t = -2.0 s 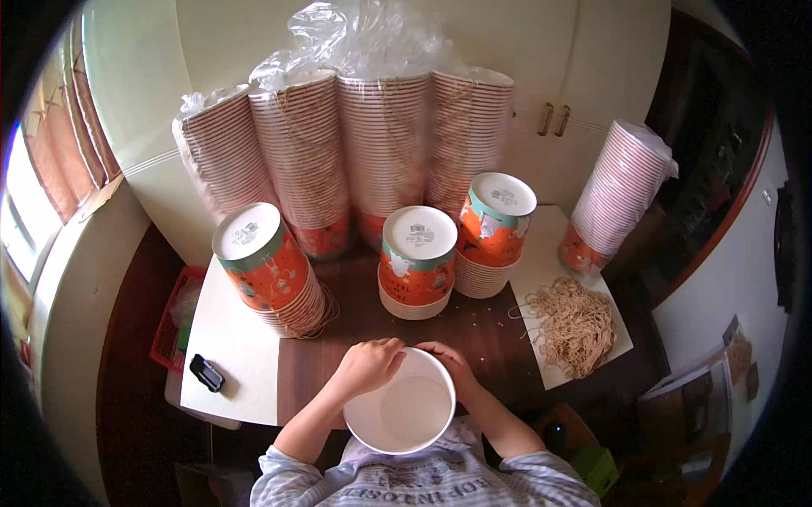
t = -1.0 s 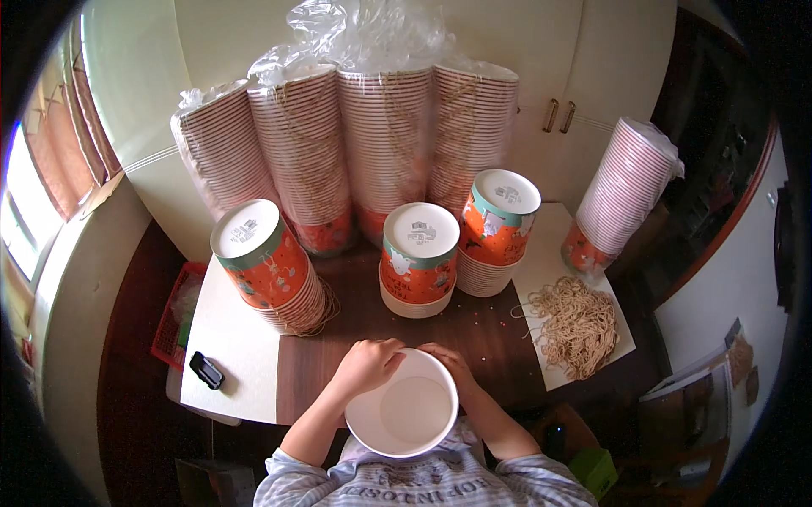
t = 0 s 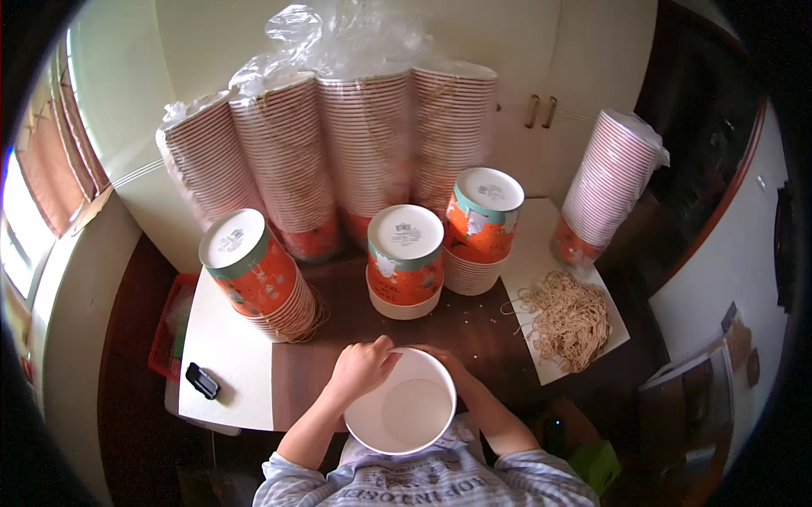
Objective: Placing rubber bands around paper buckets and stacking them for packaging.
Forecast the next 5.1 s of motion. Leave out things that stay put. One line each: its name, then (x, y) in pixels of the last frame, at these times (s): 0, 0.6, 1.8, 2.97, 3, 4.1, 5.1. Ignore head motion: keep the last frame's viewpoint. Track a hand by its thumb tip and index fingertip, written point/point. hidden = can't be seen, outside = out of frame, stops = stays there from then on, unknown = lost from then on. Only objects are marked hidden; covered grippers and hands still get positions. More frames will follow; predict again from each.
orange paper bucket with white interior: (400, 402) (425, 375) (436, 365) stops
length of tan twine: hidden hidden (448, 325) (444, 326) (444, 326) (436, 329) (428, 347)
left hand: (398, 355)/(386, 352) (386, 346)/(381, 343) (390, 376)/(387, 353) (391, 376)/(387, 354) (391, 376)/(387, 354) (377, 368)/(379, 361) (340, 353)/(345, 345)
right hand: (419, 358)/(404, 349) (520, 331)/(517, 323) (396, 359)/(395, 356) (393, 357)/(397, 355) (393, 358)/(397, 355) (393, 361)/(390, 360) (455, 342)/(456, 336)

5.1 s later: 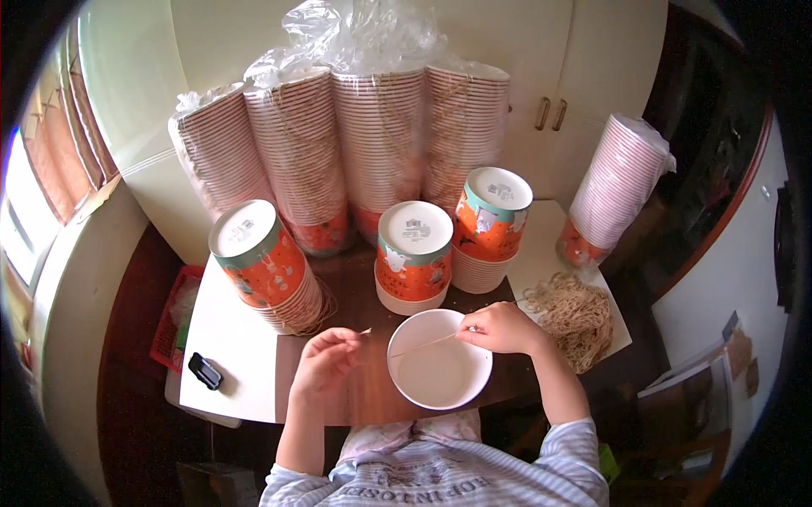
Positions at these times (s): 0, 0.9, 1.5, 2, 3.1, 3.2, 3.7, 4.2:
length of tan twine: (434, 342) (402, 343) (392, 345) (391, 332) (387, 349) stops
left hand: (346, 346)/(351, 338) (393, 346)/(397, 347) (387, 341)/(388, 341) (389, 346)/(384, 342) (376, 360)/(378, 351) (377, 358)/(377, 348) (380, 356)/(383, 348) (384, 354)/(384, 349)
right hand: (461, 338)/(461, 332) (411, 348)/(412, 339) (401, 370)/(405, 367) (389, 355)/(382, 323) (392, 351)/(394, 345) stops

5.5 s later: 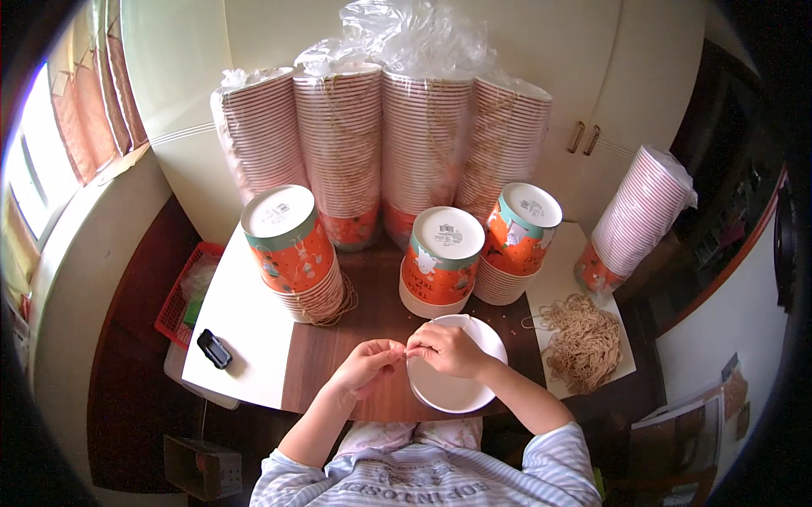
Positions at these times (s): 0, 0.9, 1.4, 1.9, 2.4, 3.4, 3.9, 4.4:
orange paper bucket with white interior: (457, 365) (457, 365) (457, 365) (457, 365) (457, 365) (457, 365) (447, 335) (445, 336)
length of tan twine: (406, 351) (404, 354) (407, 352) (409, 348) (407, 344) (398, 396) (417, 395) (413, 393)
left hand: (397, 349)/(403, 351) (396, 349)/(404, 351) (404, 359)/(405, 351) (401, 349)/(400, 348) (393, 341)/(390, 338) (377, 358)/(373, 355) (392, 385)/(392, 380) (407, 408)/(408, 407)
right hand: (410, 354)/(413, 348) (410, 358)/(409, 354) (412, 348)/(416, 344) (414, 344)/(416, 344) (414, 343)/(415, 345) (412, 424)/(419, 420) (420, 419)/(424, 417) (402, 438)/(406, 436)

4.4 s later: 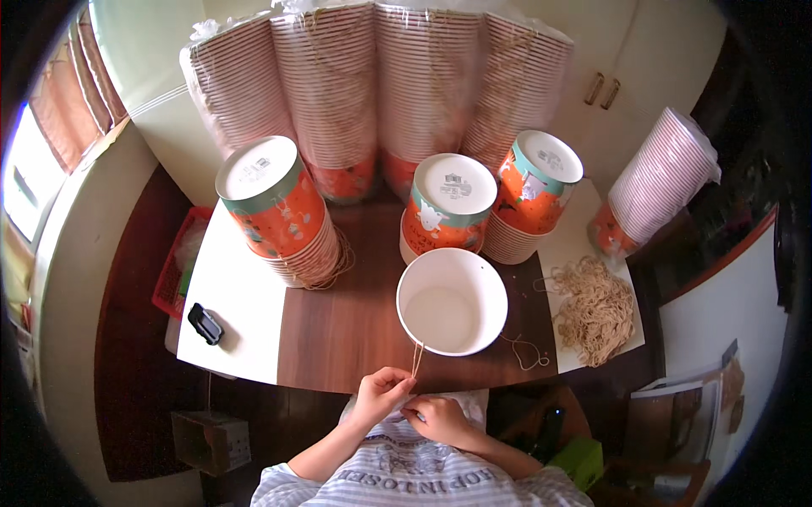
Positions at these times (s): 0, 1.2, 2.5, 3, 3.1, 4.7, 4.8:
orange paper bucket with white interior: (452, 302) (450, 296) (459, 332) stops
length of tan twine: (416, 364) (417, 376) (470, 364) (436, 341) (440, 327) (451, 293) (450, 293)
left hand: (410, 381)/(411, 379) (428, 345)/(422, 345) (452, 383)/(457, 365) (417, 349)/(407, 340) (415, 339)/(409, 330) (408, 310)/(416, 304) (408, 310)/(416, 304)
right hand: (405, 413)/(409, 409) (413, 428)/(409, 424) (536, 306)/(533, 316) (433, 337)/(426, 325) (423, 333)/(417, 321) (429, 301)/(435, 300) (428, 302)/(435, 301)

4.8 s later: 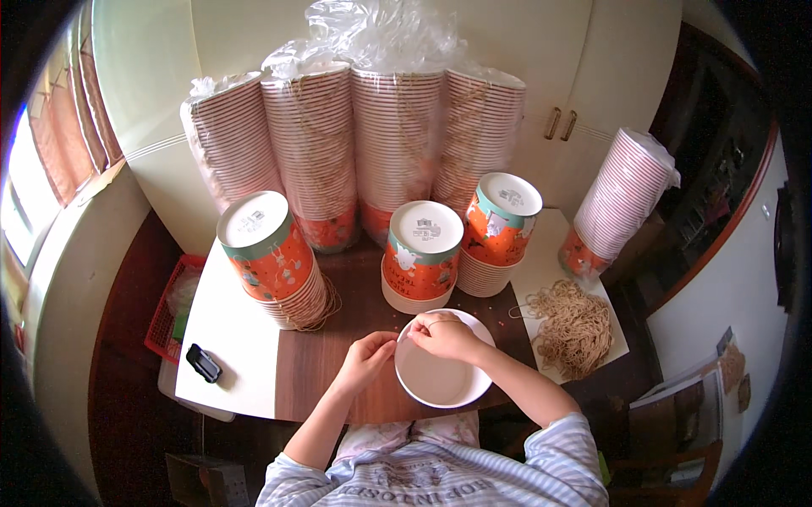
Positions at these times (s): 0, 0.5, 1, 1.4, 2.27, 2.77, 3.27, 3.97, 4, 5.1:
orange paper bucket with white interior: (445, 359) (445, 359) (441, 330) stops
length of tan twine: (430, 324) (429, 325) (427, 325) (437, 331) (421, 341) (414, 364) (406, 346) (407, 357) stops
left hand: (393, 342)/(400, 337) (393, 346)/(399, 335) (396, 372)/(398, 365) (378, 362)/(388, 362) (415, 349)/(415, 347) (406, 353)/(404, 351) (403, 358)/(394, 340) (397, 368)/(391, 359) (401, 369)/(395, 359) (402, 364)/(405, 356)
right hand: (411, 333)/(417, 333) (408, 337)/(412, 337) (408, 348)/(405, 343) (432, 343)/(411, 323) (430, 347)/(428, 343) (416, 388)/(421, 386) (406, 368)/(405, 340) (412, 360)/(416, 343) stops

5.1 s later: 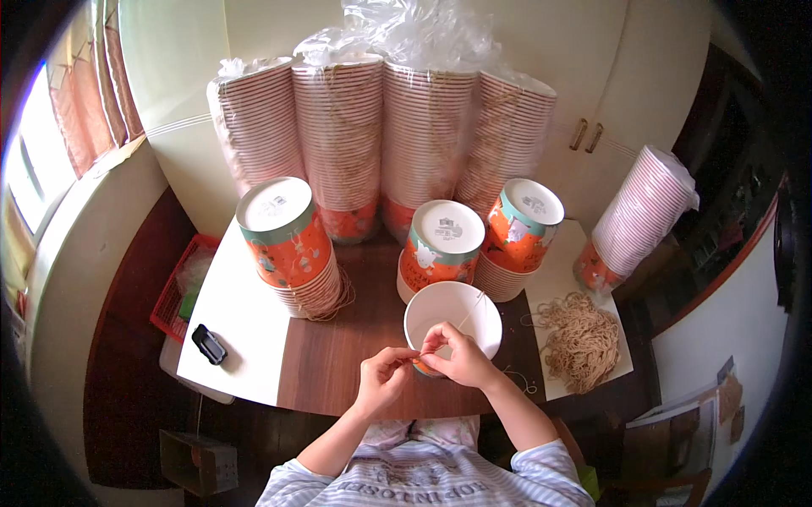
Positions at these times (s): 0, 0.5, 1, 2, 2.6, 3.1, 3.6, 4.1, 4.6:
length of tan twine: (421, 354) (419, 353) (419, 356) (414, 353) (413, 352) (412, 355) (427, 351) (406, 386) (413, 374)
left hand: (411, 362)/(415, 354) (412, 359)/(413, 343) (409, 355)/(409, 340) (404, 351)/(402, 352) (397, 346)/(395, 348) (401, 354)/(400, 345) (415, 358)/(411, 355) (399, 375)/(401, 368) (405, 377)/(408, 379)
right hand: (424, 357)/(428, 342) (423, 355)/(426, 344) (422, 365)/(421, 356) (424, 351)/(425, 350) (430, 352)/(432, 353) (426, 352)/(428, 352) (437, 342)/(441, 329) (413, 405)/(410, 395) (413, 402)/(410, 397)

